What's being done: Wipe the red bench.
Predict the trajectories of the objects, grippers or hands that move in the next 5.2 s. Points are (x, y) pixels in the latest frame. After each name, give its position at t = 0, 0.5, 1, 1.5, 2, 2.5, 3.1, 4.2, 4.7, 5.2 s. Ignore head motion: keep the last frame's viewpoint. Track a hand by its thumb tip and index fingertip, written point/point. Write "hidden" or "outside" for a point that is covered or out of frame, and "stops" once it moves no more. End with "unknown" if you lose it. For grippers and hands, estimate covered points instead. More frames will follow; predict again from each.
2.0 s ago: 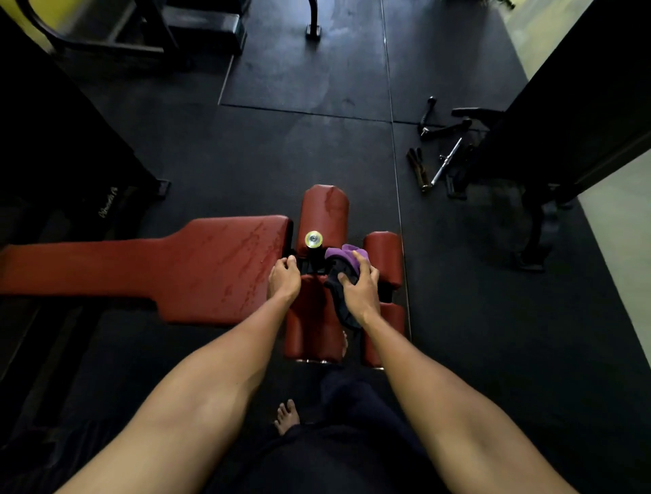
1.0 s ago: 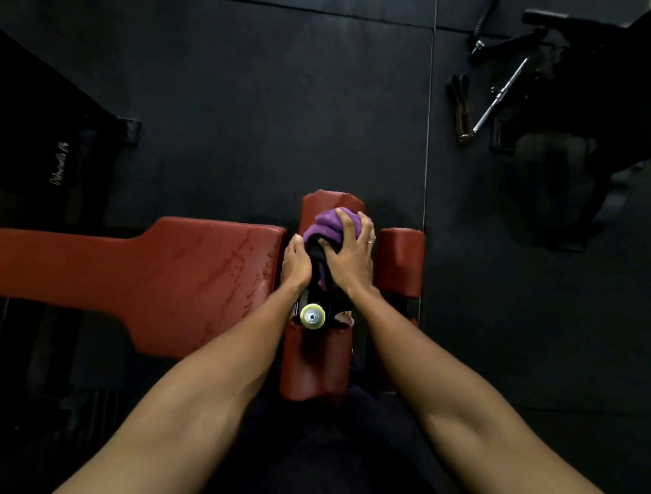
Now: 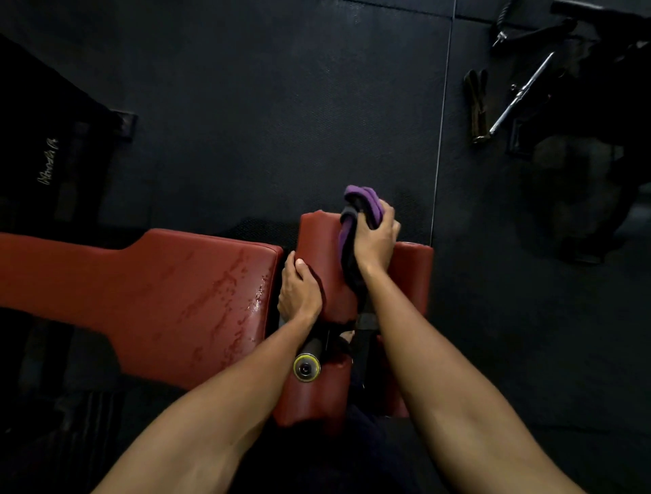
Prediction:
purple and black cloth: (358, 214) (343, 254) (358, 301) (365, 233) (351, 273) (366, 253) (356, 221) (331, 382) (254, 447) (206, 406)
left hand: (296, 261)/(290, 251) (295, 261)/(291, 251) (291, 261)/(293, 256) (312, 244)/(298, 251) (304, 246)/(297, 250) (312, 238)/(298, 242) (300, 236)/(308, 244) (264, 378)/(269, 348) (219, 433)/(229, 399) (184, 381)/(194, 357)
right hand: (360, 217)/(378, 203) (325, 273)/(343, 243) (352, 310)/(370, 291) (367, 234)/(379, 225) (339, 280)/(356, 260) (365, 259)/(382, 245) (353, 219)/(374, 206) (312, 398)/(348, 376) (247, 469)/(277, 432) (203, 423)/(233, 383)

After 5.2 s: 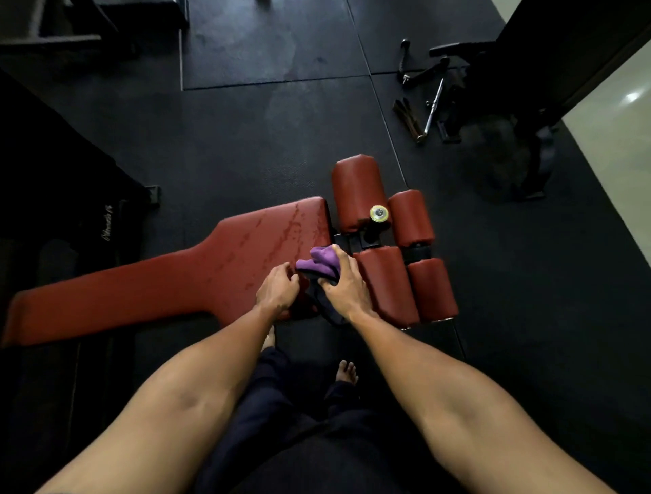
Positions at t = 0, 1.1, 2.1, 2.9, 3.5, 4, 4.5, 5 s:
purple and black cloth: (319, 267) (294, 196) (308, 207) (315, 246) (317, 269) (307, 289) (305, 298) (309, 292)
left hand: (294, 272)/(292, 263) (283, 218)/(278, 204) (282, 220)/(278, 203) (278, 223)/(277, 209) (271, 266)/(267, 249) (272, 276)/(266, 258) stops
right hand: (321, 278)/(333, 244) (287, 197)/(300, 192) (303, 222)/(309, 205) (313, 267)/(311, 242) (317, 289)/(316, 261) (313, 307)/(310, 280) (315, 318)/(304, 295) (300, 314)/(293, 288)

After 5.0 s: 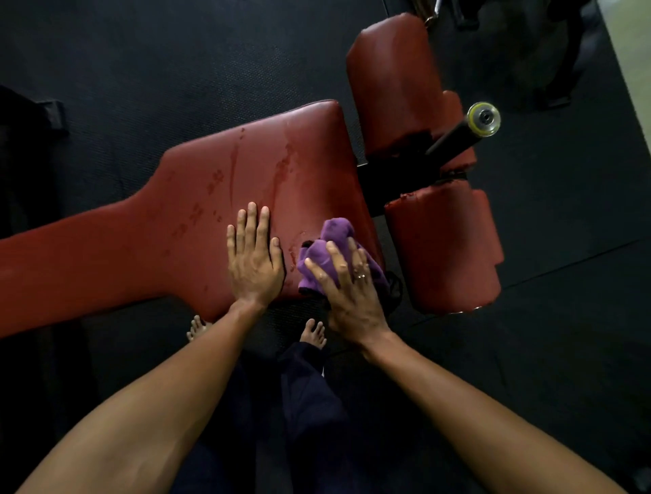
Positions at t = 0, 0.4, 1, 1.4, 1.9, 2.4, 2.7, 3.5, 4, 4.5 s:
purple and black cloth: (334, 258) (321, 255) (304, 206) (266, 198) (262, 188) (266, 178) (279, 141) (197, 132) (211, 129) (264, 117)
left hand: (271, 238)/(259, 209) (252, 243)/(248, 215) (245, 242)/(242, 214) (242, 242)/(237, 215) (231, 226)/(227, 203) (231, 207)/(223, 182) (232, 207)/(222, 181) (193, 176)/(175, 151) stops
right hand: (321, 290)/(310, 255) (302, 286)/(302, 248) (308, 241)/(291, 205) (269, 225)/(254, 197) (245, 216)/(243, 194) (257, 205)/(247, 179) (272, 170)/(266, 135) (187, 136)/(192, 120) (203, 141)/(204, 123) (271, 131)/(266, 106)

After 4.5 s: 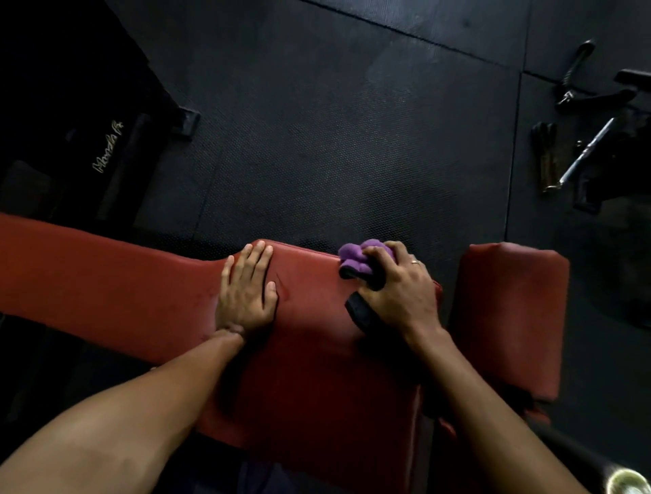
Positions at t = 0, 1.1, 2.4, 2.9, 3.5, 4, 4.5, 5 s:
purple and black cloth: (362, 265) (297, 332) (266, 307) (242, 296) (224, 249) (224, 244) (237, 257) (247, 292)
left hand: (270, 283)/(264, 248) (263, 284)/(264, 252) (209, 297)/(214, 272) (200, 285)/(205, 259) (198, 286)/(203, 260) (197, 286)/(202, 261) (196, 289)/(203, 261) (193, 297)/(200, 269)
right hand: (361, 282)/(369, 255) (260, 382)/(287, 333) (258, 337)/(259, 297) (240, 330)/(235, 296) (229, 263)/(233, 230) (211, 268)/(221, 241) (214, 296)/(227, 268) (218, 317)/(234, 288)

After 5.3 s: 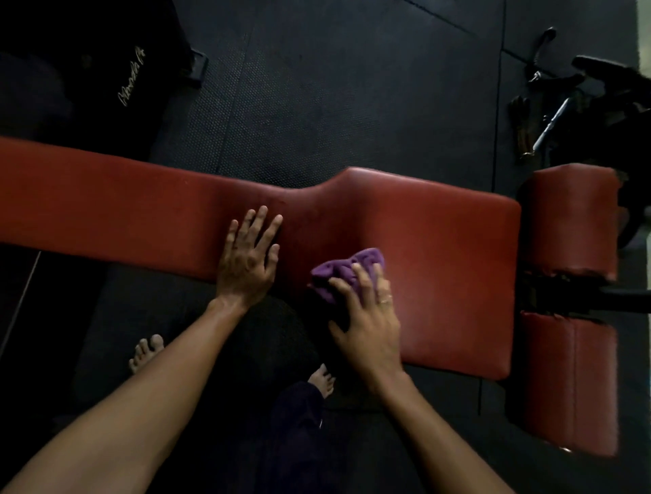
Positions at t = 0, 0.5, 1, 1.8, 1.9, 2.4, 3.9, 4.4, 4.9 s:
purple and black cloth: (344, 275) (340, 294) (329, 291) (310, 252) (302, 241) (311, 221) (266, 197) (214, 175) (207, 166)
left hand: (272, 245)/(273, 216) (271, 249)/(271, 220) (273, 250)/(271, 221) (241, 229)/(243, 200) (241, 228)/(242, 200) (240, 229)/(242, 200) (199, 217)/(200, 192) (169, 193)/(169, 168) (166, 194)/(167, 168)
right hand: (336, 309)/(344, 273) (334, 335)/(335, 297) (319, 341)/(324, 296) (296, 292)/(300, 250) (279, 283)/(282, 243) (285, 251)/(289, 222) (246, 212)/(268, 173) (207, 215)/(218, 179) (178, 189)/(200, 169)

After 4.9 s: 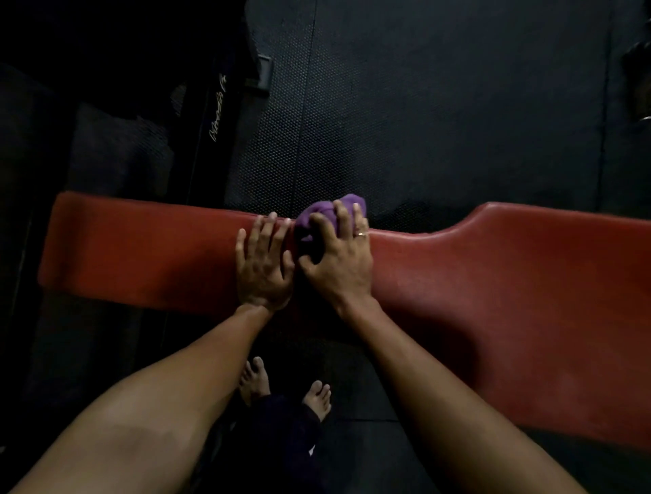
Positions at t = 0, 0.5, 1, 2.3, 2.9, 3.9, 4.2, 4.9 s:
purple and black cloth: (328, 220) (368, 234) (372, 258) (310, 294) (285, 271) (212, 225) (240, 226) (232, 226)
left hand: (284, 251)/(280, 221) (284, 251)/(280, 220) (285, 254)/(281, 221) (237, 270)/(233, 241) (232, 270)/(231, 240) (203, 265)/(186, 244) (194, 260)/(170, 250) (190, 271)/(165, 260)
right hand: (303, 252)/(318, 221) (339, 265)/(352, 233) (359, 292)/(371, 258) (300, 333)/(296, 296) (273, 309)/(274, 269) (217, 246)/(210, 209) (251, 265)/(234, 225) (242, 261)/(221, 225)

